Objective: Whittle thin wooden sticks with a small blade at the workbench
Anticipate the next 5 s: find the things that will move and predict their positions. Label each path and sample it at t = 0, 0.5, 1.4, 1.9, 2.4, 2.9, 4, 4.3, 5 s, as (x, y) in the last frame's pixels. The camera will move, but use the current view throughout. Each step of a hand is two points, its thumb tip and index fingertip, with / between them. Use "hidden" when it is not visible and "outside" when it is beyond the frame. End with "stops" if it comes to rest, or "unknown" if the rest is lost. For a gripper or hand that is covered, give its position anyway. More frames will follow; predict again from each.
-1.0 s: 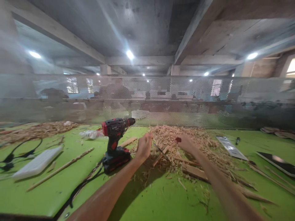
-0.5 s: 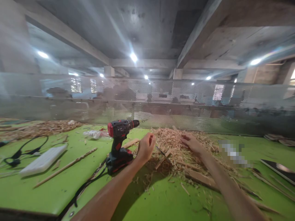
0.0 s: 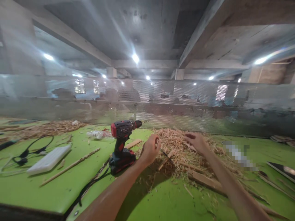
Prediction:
thin wooden stick: hidden (183, 133) (151, 130) (156, 132) (158, 132) (161, 135) (154, 132) stops
left hand: (159, 141)/(159, 141) (142, 152)/(145, 150) (133, 139)/(129, 141) (133, 137)/(126, 143) (133, 138)/(127, 142) (132, 140)/(129, 140) (132, 139)/(128, 141) (132, 139)/(129, 141) (135, 140)/(130, 141)
right hand: (182, 137)/(183, 139) (181, 132)/(181, 135) (150, 132)/(149, 135) (156, 135)/(153, 136) (158, 135)/(156, 136) (158, 129)/(159, 133) unknown

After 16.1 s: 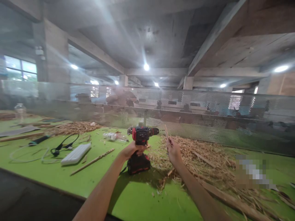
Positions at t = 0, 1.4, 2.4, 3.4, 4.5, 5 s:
thin wooden stick: hidden (166, 138) (167, 139) (175, 140) (167, 141) (165, 144)

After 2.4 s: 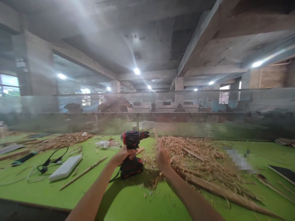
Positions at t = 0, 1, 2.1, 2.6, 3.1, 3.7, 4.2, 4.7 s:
thin wooden stick: (158, 139) (164, 139) (157, 141) (156, 144) (162, 160) (165, 164) (166, 145) (162, 145)
right hand: (162, 149)/(158, 142) (166, 135)/(166, 149) (153, 140)/(154, 146) (153, 144)/(155, 149) (161, 137)/(157, 145) (158, 140)/(162, 146) (161, 138)/(164, 146) (157, 147)/(161, 151)

